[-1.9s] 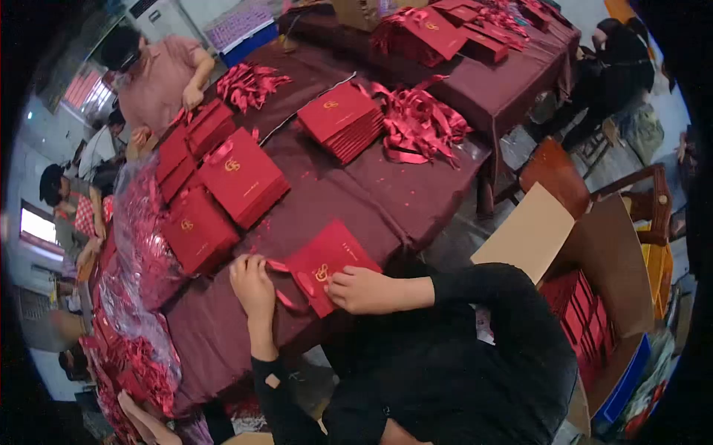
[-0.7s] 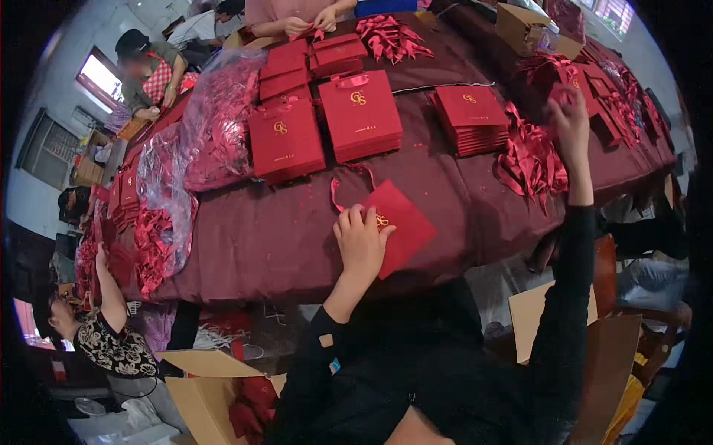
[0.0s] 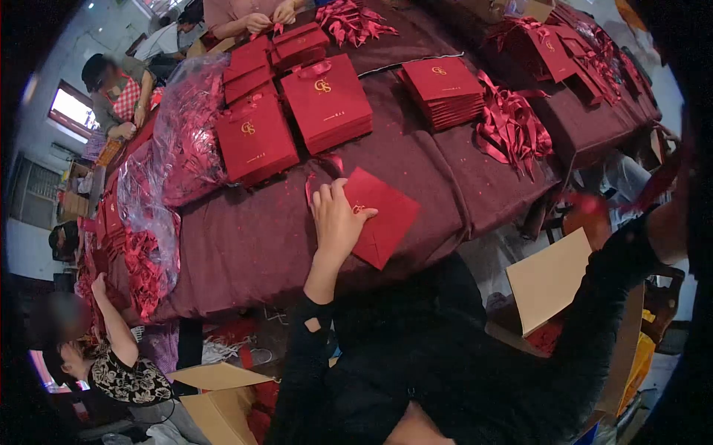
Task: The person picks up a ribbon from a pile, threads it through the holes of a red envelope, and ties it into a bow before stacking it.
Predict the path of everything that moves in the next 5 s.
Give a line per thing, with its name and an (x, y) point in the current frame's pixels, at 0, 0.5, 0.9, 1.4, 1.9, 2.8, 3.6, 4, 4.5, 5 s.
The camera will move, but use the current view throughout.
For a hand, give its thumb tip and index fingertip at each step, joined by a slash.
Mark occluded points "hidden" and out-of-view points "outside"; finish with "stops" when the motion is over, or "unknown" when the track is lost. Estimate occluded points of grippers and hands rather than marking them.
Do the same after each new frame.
red paper gift bag with gold logo: (377, 217) (373, 231) (372, 232) (373, 234) (383, 229) stops
red satin ribbon: (629, 200) (411, 253) (408, 250) (368, 202) (364, 197) (396, 226) (397, 228) (399, 230) (345, 189) (336, 188)
left hand: (369, 210)/(341, 180) (355, 209)/(348, 195) (354, 208)/(354, 196) (357, 207)/(356, 196) (356, 205)/(354, 190) (357, 199)/(358, 192) (355, 201)/(357, 199) (353, 201)/(356, 200) (322, 182)/(323, 183) (313, 177)/(310, 179)

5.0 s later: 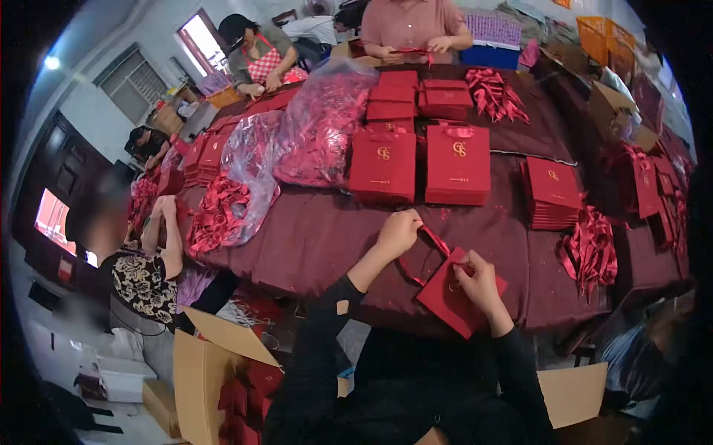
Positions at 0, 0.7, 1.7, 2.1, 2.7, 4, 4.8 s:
red paper gift bag with gold logo: (460, 291) (459, 288) (465, 288) (465, 286) (471, 282) (476, 289) (480, 288)
red satin ribbon: (436, 240) (448, 237) (469, 278) (462, 272) (456, 275) (461, 287) (460, 283)
left hand: (420, 222)/(417, 222) (442, 293)/(429, 269) (430, 285)/(428, 271) (428, 280)/(428, 270) (430, 282)/(431, 273) (436, 289)/(442, 283) (428, 273)/(429, 268)
right hand: (456, 269)/(459, 266) (474, 277)/(479, 260) (457, 287)/(463, 284) (450, 284)/(450, 281) (444, 283)/(452, 286) (454, 297)/(459, 289) (456, 290)/(475, 272)

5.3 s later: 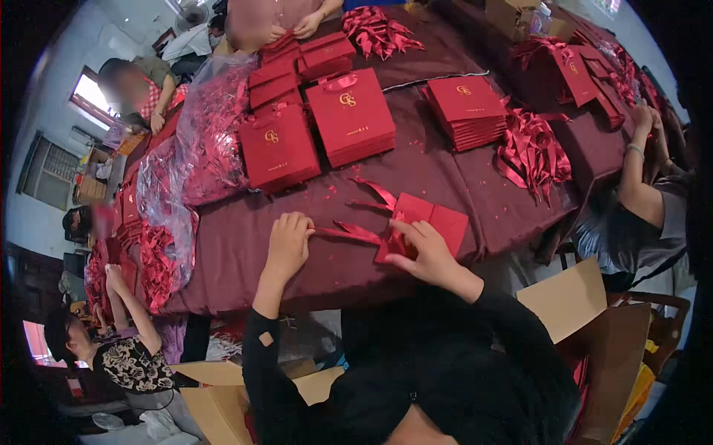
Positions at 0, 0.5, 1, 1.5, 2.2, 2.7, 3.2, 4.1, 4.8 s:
red paper gift bag with gold logo: (423, 234) (407, 163) (351, 111) (352, 116) (351, 124) (354, 119) (351, 109) stops
red satin ribbon: (340, 235) (341, 208) (344, 83) stops
stack of red paper gift bags: (468, 111) (468, 111) (468, 111) (468, 111) (468, 111) (468, 111) (468, 111) (464, 101) (325, 260)
left hand: (312, 232)/(310, 228) (236, 169)/(247, 146) (324, 114)/(306, 109) (327, 123)/(306, 116) (329, 127)/(312, 118) (351, 128)/(346, 114) (363, 122)/(352, 115) (448, 120)/(435, 119) (346, 280)/(303, 223)
right hand: (391, 258)/(394, 225) (436, 142)/(442, 131) (371, 80)/(377, 79) (369, 88)/(369, 66) (325, 99)/(342, 93) (332, 100)/(348, 91) (456, 54)/(472, 62) (466, 85)/(466, 91) (347, 267)/(326, 238)

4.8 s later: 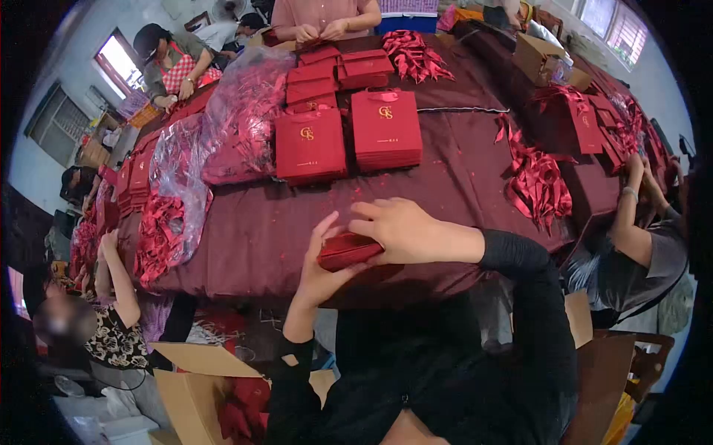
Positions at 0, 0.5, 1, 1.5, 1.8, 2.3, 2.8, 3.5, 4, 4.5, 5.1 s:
stack of red paper gift bags: (351, 251) (385, 246) (376, 245) (377, 243) (383, 248) (287, 233) (292, 233) (285, 245) stops
red satin ribbon: hidden hidden hidden hidden hidden hidden hidden hidden (530, 205) (509, 170) (620, 206)
left hand: (371, 273)/(338, 213) (326, 226)/(306, 179) (332, 171)/(331, 138) (343, 201)/(325, 154) (405, 291)/(422, 264) (289, 277)/(263, 239) (282, 288)/(225, 265) (428, 235)/(411, 200) (419, 226)/(405, 198) (394, 220)/(388, 209) (393, 221)/(388, 212)
right hand: (374, 260)/(360, 229) (397, 242)/(375, 210) (384, 230)/(377, 203) (389, 225)/(374, 204) (392, 238)/(391, 230) (287, 231)/(289, 225) (302, 210)/(299, 197) (521, 228)/(525, 221) (541, 221)/(535, 210) (503, 129)/(500, 131) (646, 148)/(631, 133)

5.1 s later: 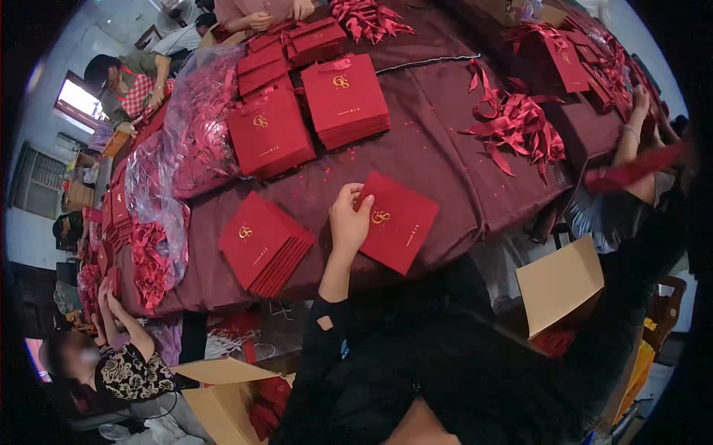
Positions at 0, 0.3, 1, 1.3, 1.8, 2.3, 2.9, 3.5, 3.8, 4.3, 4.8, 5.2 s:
red paper gift bag with gold logo: (393, 222) (395, 223) (393, 234) (396, 237) (399, 235) (410, 223) (412, 224) (412, 224) (411, 224) (415, 218) stops
red satin ribbon: (635, 169) (495, 270) (403, 211) (387, 209) (378, 208) (380, 203) (400, 224) (376, 202) (383, 206) (398, 202) (412, 210) (408, 199)
left hand: (370, 197)/(363, 188) (370, 197)/(364, 187) (369, 201)/(369, 196) (369, 203)/(370, 197) (368, 201)/(368, 196) (373, 198)/(379, 191) (377, 197)/(378, 199) (329, 182)/(331, 182) (332, 195)/(326, 186) (384, 230)/(369, 218) (383, 229)/(368, 216) (368, 224)/(363, 218)
right hand: (663, 95)/(640, 72) (436, 184)/(436, 194) (392, 208)/(395, 204) (386, 209)/(389, 204) (381, 209)/(385, 205) (390, 201)/(391, 196) (396, 204)/(398, 195) (395, 210)/(396, 203) (394, 208)/(396, 201) (423, 241)/(433, 229) (451, 254)/(442, 262) (392, 223)/(391, 220)

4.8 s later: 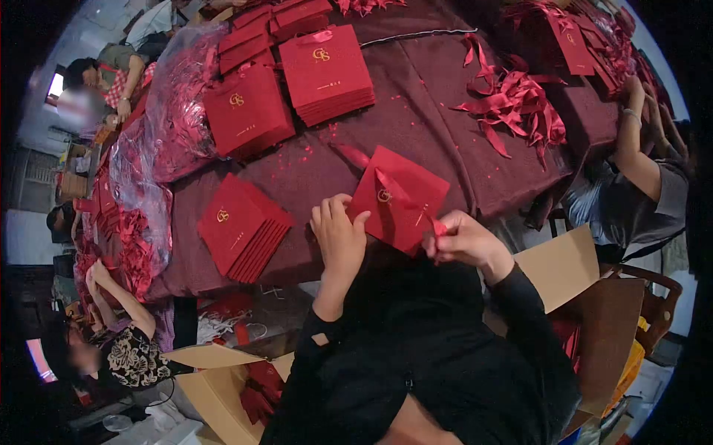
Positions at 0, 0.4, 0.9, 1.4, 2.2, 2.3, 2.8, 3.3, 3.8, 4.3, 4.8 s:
red paper gift bag with gold logo: (398, 200) (396, 199) (396, 196) (400, 196) (400, 192) (402, 192) (412, 196) (387, 197) (386, 203) (384, 202) (380, 207)
red satin ribbon: (396, 191) (394, 179) (387, 183) (381, 185) (337, 204) (333, 202) (326, 121) (322, 165) stops
red satin ribbon: hidden hidden hidden hidden hidden hidden hidden (496, 135) (438, 63) (525, 174) (378, 179)
left hand: (364, 212)/(347, 197) (349, 206)/(344, 199) (347, 206)/(346, 197) (352, 216)/(359, 208) (289, 205)/(292, 200) (288, 203)/(288, 199) (320, 222)/(286, 211) (371, 190)/(344, 169) (370, 195)/(348, 176) (355, 173)/(349, 167) (355, 174)/(351, 168)
right hand: (436, 243)/(425, 250) (373, 205)/(372, 202) (367, 210)/(370, 206) (369, 215)/(372, 210) (376, 229)/(393, 179) (380, 241)/(393, 185) (427, 169)/(442, 157) (508, 158)/(493, 143) (444, 37)/(433, 27) (627, 142)/(601, 115) (374, 181)/(373, 174)

